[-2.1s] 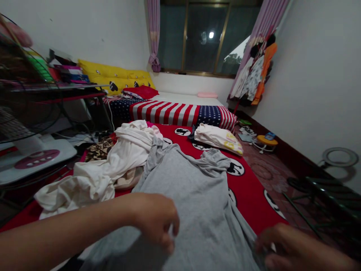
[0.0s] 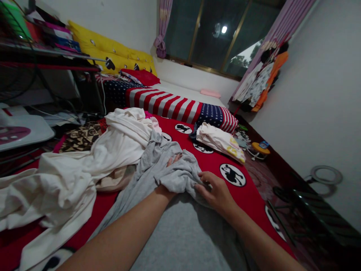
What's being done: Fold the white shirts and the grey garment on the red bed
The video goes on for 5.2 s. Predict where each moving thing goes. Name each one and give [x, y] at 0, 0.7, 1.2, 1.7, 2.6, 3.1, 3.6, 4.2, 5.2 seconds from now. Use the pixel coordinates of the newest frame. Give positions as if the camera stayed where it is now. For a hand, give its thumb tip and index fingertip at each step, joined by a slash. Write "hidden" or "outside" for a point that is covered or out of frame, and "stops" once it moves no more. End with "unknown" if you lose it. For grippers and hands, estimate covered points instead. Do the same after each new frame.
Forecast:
grey T-shirt: [179, 215] [191, 210] [190, 208] [183, 203] [188, 199] [193, 207] [194, 210] [193, 215] [181, 208]
right hand: [200, 182]/[202, 183] [227, 178]/[230, 171] [220, 158]/[221, 154] [209, 158]/[211, 159] [219, 157]/[219, 158] [235, 162]/[237, 164] [228, 171]/[230, 160] [224, 238]/[217, 215] [177, 193]/[175, 195]

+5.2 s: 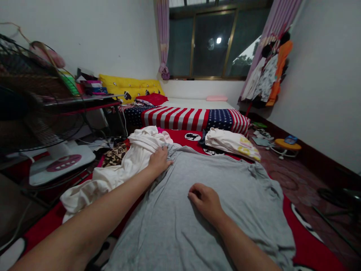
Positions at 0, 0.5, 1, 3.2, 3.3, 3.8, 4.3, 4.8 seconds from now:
grey T-shirt: [197, 209] [206, 216] [203, 216] [213, 220] [215, 216] [213, 209] [212, 206] [215, 196]
left hand: [172, 162]/[166, 151] [167, 141]/[167, 142] [188, 171]/[190, 165] outside outside [192, 185]/[184, 168] [196, 187]/[187, 171] [197, 186]/[183, 170]
right hand: [192, 195]/[190, 196] [192, 194]/[191, 196] [209, 175]/[211, 173] unknown

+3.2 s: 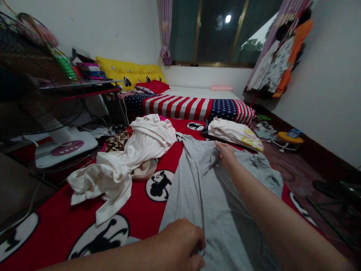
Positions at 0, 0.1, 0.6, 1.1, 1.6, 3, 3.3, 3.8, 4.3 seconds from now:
grey T-shirt: [214, 203] [216, 200] [214, 194] [213, 191] [216, 182] [219, 193] [214, 192] [210, 198] [219, 202]
left hand: [200, 265]/[205, 253] [207, 269]/[208, 258] [194, 172]/[187, 156] [198, 173]/[190, 158] [199, 173]/[185, 157] [200, 174]/[194, 160] [201, 179]/[198, 162] [202, 182]/[205, 171] unknown

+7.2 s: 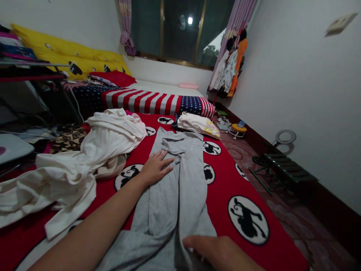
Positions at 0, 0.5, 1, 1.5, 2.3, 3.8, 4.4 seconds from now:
grey T-shirt: [175, 202] [174, 187] [178, 175] [180, 172] [179, 172] [174, 191] [172, 193]
left hand: [172, 167]/[174, 160] [169, 151]/[171, 147] [176, 146]/[175, 139] [198, 169]/[196, 163] [174, 140]/[171, 131] [158, 144]/[160, 137] [127, 229]/[147, 223]

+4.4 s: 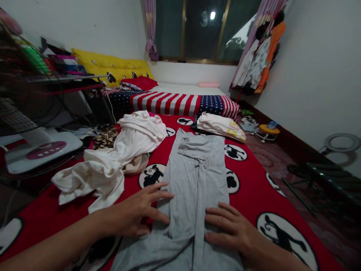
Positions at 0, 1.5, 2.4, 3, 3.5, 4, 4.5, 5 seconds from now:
grey T-shirt: [192, 197] [198, 195] [189, 182] [189, 183] [188, 180] [188, 181] [189, 181] [194, 187]
right hand: [227, 251]/[206, 237] [234, 223]/[228, 224] [187, 150]/[188, 151] [194, 146]/[193, 146] [194, 142]/[195, 140] [193, 142]/[193, 136] [199, 138]/[200, 133] [198, 137]/[198, 134]

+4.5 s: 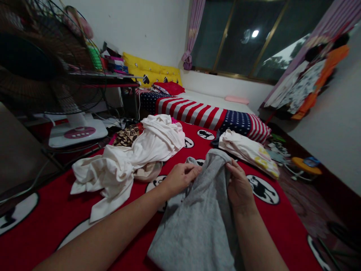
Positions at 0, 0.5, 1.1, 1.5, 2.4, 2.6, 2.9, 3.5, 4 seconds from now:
grey T-shirt: [202, 215] [204, 221] [215, 231] [214, 228] [212, 228] [210, 225] [212, 226] [212, 226] [210, 235]
left hand: [204, 169]/[205, 175] [191, 181]/[189, 170] [213, 221]/[219, 199] [213, 220]/[220, 200] [241, 223]/[246, 209] [236, 215]/[244, 205] [233, 213]/[243, 207] [233, 214]/[244, 206] [238, 213]/[244, 208]
right hand: [225, 164]/[226, 157] [223, 162]/[222, 157] [240, 178]/[237, 172] [256, 192]/[253, 190] [253, 192]/[250, 193] [253, 191]/[250, 192] [253, 191]/[250, 192] [252, 192]/[250, 193] [253, 191]/[247, 190]

